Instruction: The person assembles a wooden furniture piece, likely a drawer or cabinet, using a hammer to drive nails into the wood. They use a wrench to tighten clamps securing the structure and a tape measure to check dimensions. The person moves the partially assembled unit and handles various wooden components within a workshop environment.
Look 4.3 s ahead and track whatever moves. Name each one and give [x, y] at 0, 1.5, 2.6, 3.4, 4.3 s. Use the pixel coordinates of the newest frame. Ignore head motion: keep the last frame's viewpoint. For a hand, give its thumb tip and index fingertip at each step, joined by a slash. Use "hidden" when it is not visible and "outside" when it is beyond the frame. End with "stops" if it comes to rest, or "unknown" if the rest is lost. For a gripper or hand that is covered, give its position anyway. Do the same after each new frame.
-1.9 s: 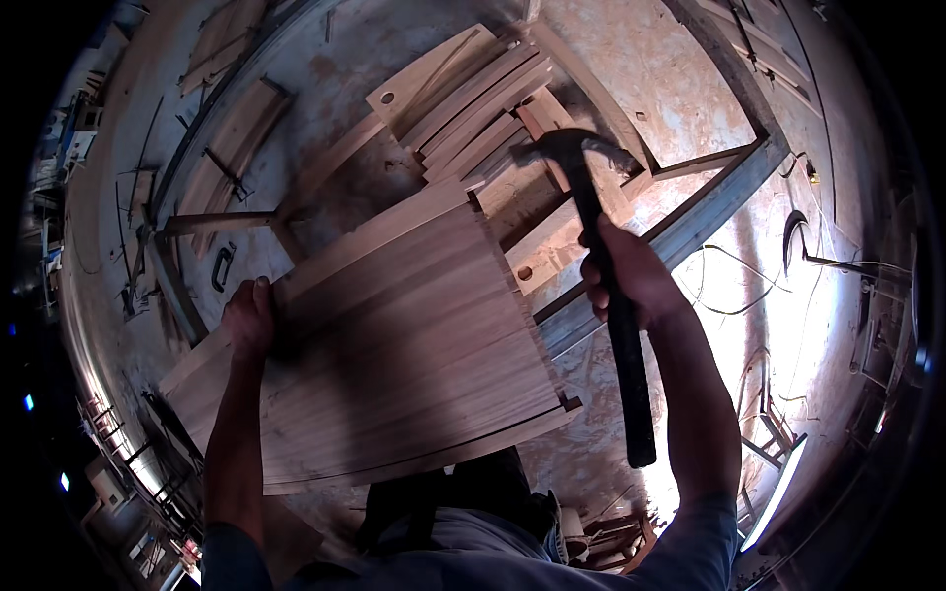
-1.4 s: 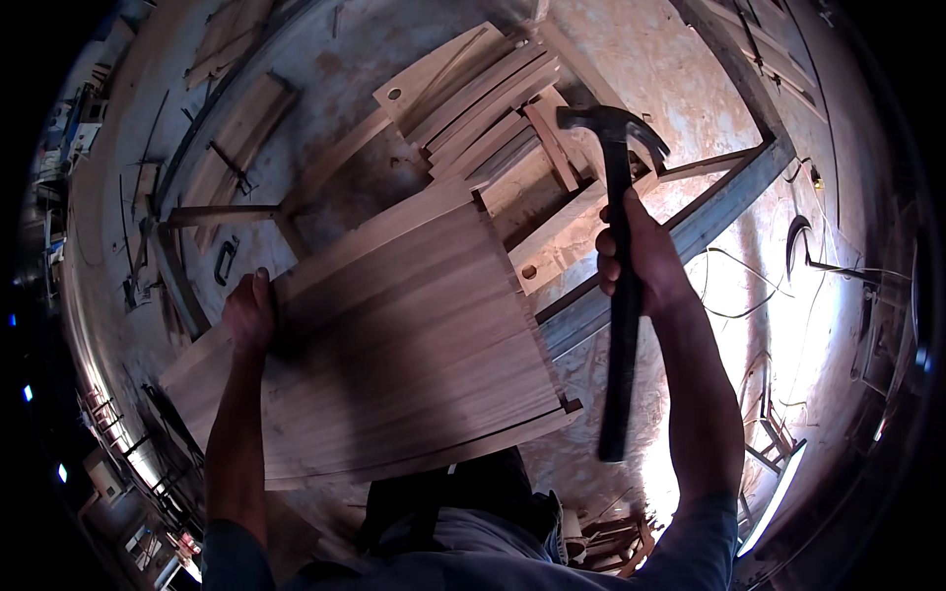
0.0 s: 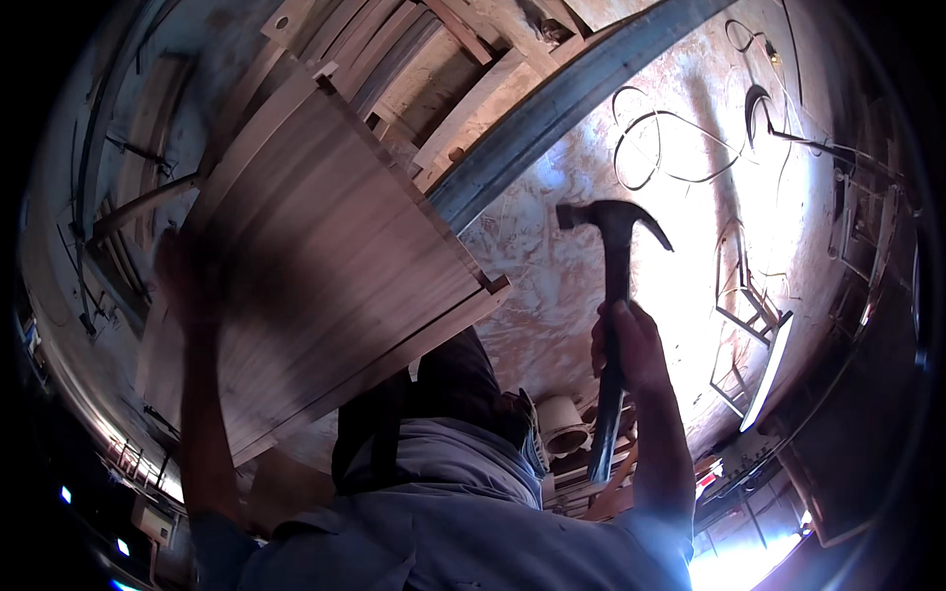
black claw hammer: [616, 318] [590, 351] [583, 348] [586, 352] [572, 364]
left hand: [206, 254]/[183, 230] [384, 367]/[370, 333] [383, 370]/[375, 341] [382, 369]/[377, 344] [391, 369]/[386, 349]
right hand: [619, 300]/[601, 312] [588, 324]/[579, 343] [587, 327]/[575, 347] [589, 320]/[578, 339] [581, 332]/[567, 347]

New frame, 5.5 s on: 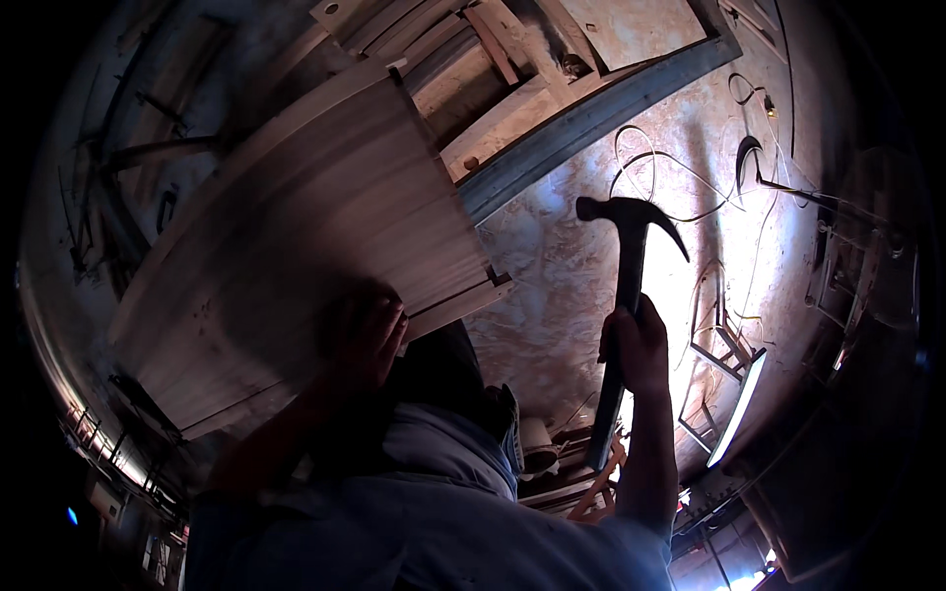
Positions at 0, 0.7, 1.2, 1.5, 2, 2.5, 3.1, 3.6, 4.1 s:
black claw hammer: [625, 310] [467, 279] [424, 294] [410, 265] [414, 287] stops
long metal bar clamp: hidden [93, 186] [93, 186] [93, 186] [93, 186] [112, 158] [67, 335] [283, 586] hidden
left hand: [397, 349]/[397, 321] [349, 364]/[342, 336] [260, 408]/[249, 387] [249, 409]/[239, 390] [113, 273]/[97, 261] [99, 224]/[100, 219] [90, 353]/[94, 358] outside unknown
right hand: [618, 309]/[615, 312] [458, 310]/[472, 290] [401, 295]/[424, 277] [394, 278]/[417, 252] [473, 352]/[497, 337] [443, 451]/[459, 449] [256, 469]/[263, 452] [371, 534]/[385, 529] [447, 555]/[462, 544]

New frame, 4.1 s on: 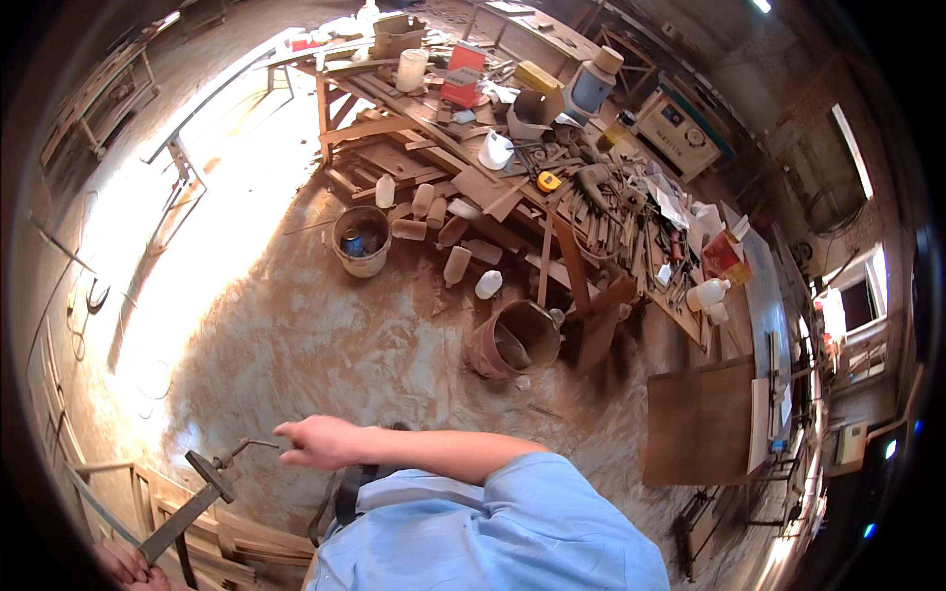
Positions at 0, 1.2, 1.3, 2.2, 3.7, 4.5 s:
long metal bar clamp: hidden [132, 359] [130, 373] [135, 518] hidden outside
metal ring wrench: hidden [525, 165] [517, 169] [354, 505] outside outside
right hand: [292, 453]/[285, 427] [542, 176]/[545, 177] [534, 172]/[533, 175] [373, 496]/[370, 508] outside outside

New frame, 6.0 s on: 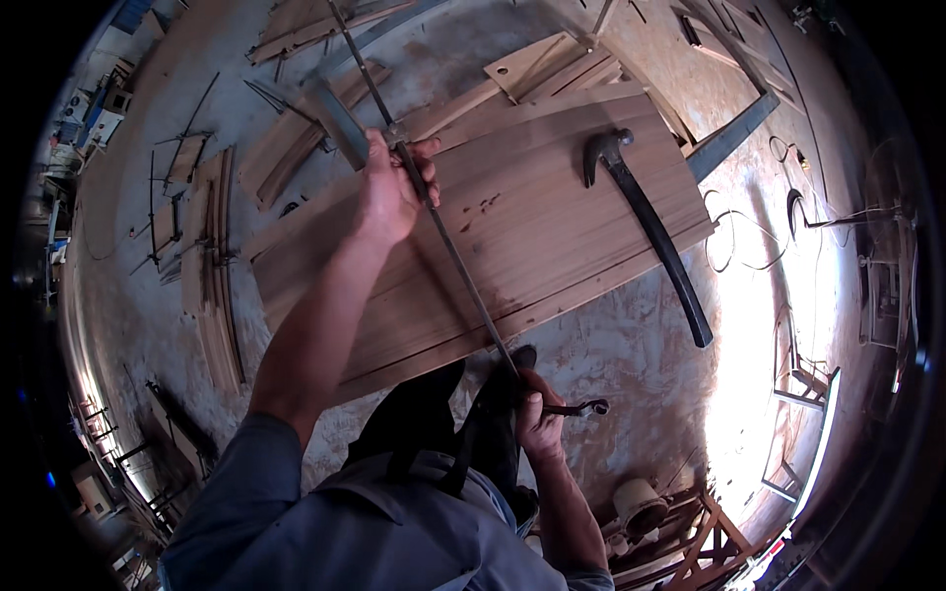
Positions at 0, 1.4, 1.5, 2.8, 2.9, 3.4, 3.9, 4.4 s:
long metal bar clamp: [421, 185] [460, 198] [460, 198] [458, 188] [460, 185] [472, 212] [469, 207] [473, 215]
metal ring wrench: [559, 409] [563, 366] [564, 366] [571, 362] [572, 364] [583, 364] [582, 354] [583, 353]
left hand: [368, 132]/[439, 150] [427, 119]/[428, 111] [427, 119]/[429, 111] [432, 144]/[435, 131] [435, 139]/[438, 129] [432, 129]/[444, 124] [448, 142]/[439, 136] [445, 140]/[430, 146]
right hand: [531, 391]/[522, 372] [542, 346]/[544, 337] [542, 345]/[544, 337] [557, 343]/[558, 349] [556, 344]/[557, 351] [571, 342]/[561, 349] stops

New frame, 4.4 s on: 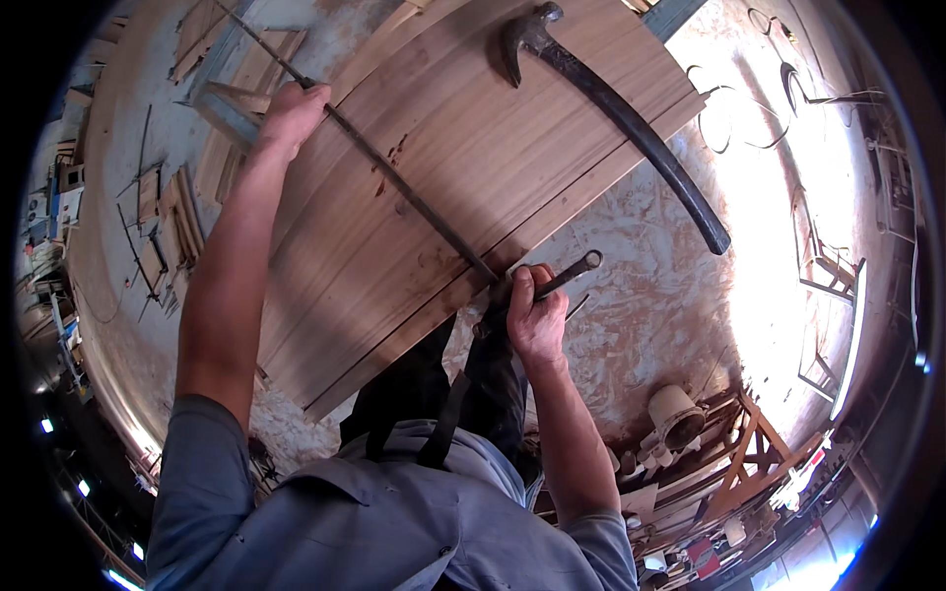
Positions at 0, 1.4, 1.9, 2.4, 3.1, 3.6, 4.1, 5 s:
long metal bar clamp: [377, 158] [349, 118] [352, 121] [360, 123] [349, 139] [365, 153] [372, 160] [384, 166]
metal ring wrench: [550, 287] [373, 58] [381, 80] [387, 83] [352, 234] [273, 125] [276, 155] [280, 154]
left hand: [326, 89]/[319, 100] [445, 234]/[432, 200] [440, 226]/[430, 208] [448, 239]/[433, 205] [362, 211]/[387, 195] [300, 104]/[285, 120] [322, 88]/[298, 112] [325, 84]/[303, 107]
right hand: [526, 271]/[519, 279] [394, 52]/[386, 46] [387, 82]/[398, 80] [387, 86]/[400, 84] [395, 297]/[392, 268] [567, 319]/[562, 306] [536, 343]/[529, 330] [535, 355]/[537, 334]

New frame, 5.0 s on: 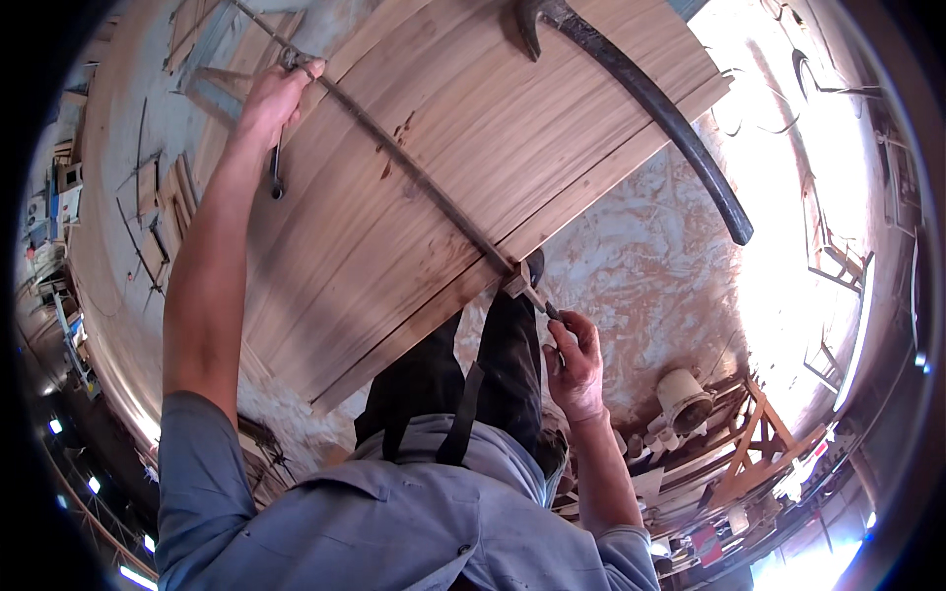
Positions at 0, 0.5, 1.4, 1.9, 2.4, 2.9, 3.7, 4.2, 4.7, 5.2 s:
black claw hammer: [656, 103] [656, 103] [656, 103] [656, 103] [656, 103] [656, 103] [792, 156] [779, 158] [787, 148] [784, 146]
long metal bar clamp: [392, 145] [386, 142] [390, 146] [382, 143] [390, 144] [381, 136] [440, 84] stops
metal ring wrench: [278, 136] [281, 134] [279, 137] [280, 139] [282, 147] [293, 144] [402, 108] [506, 90] stops
left hand: [325, 59]/[301, 84] [329, 58]/[306, 82] [325, 58]/[301, 83] [321, 63]/[310, 85] [314, 66]/[309, 86] [318, 76]/[310, 89] [497, 104]/[476, 63] [665, 145]/[663, 84] [648, 122]/[658, 83] [653, 130]/[654, 94]
right hand: [553, 345]/[555, 323] [580, 306]/[563, 312] [554, 316]/[534, 320] [549, 356]/[551, 328] [524, 354]/[541, 351] [606, 313]/[629, 258] [781, 157]/[774, 153] [771, 125]/[754, 125] [772, 120]/[754, 122] [770, 128]/[755, 134]

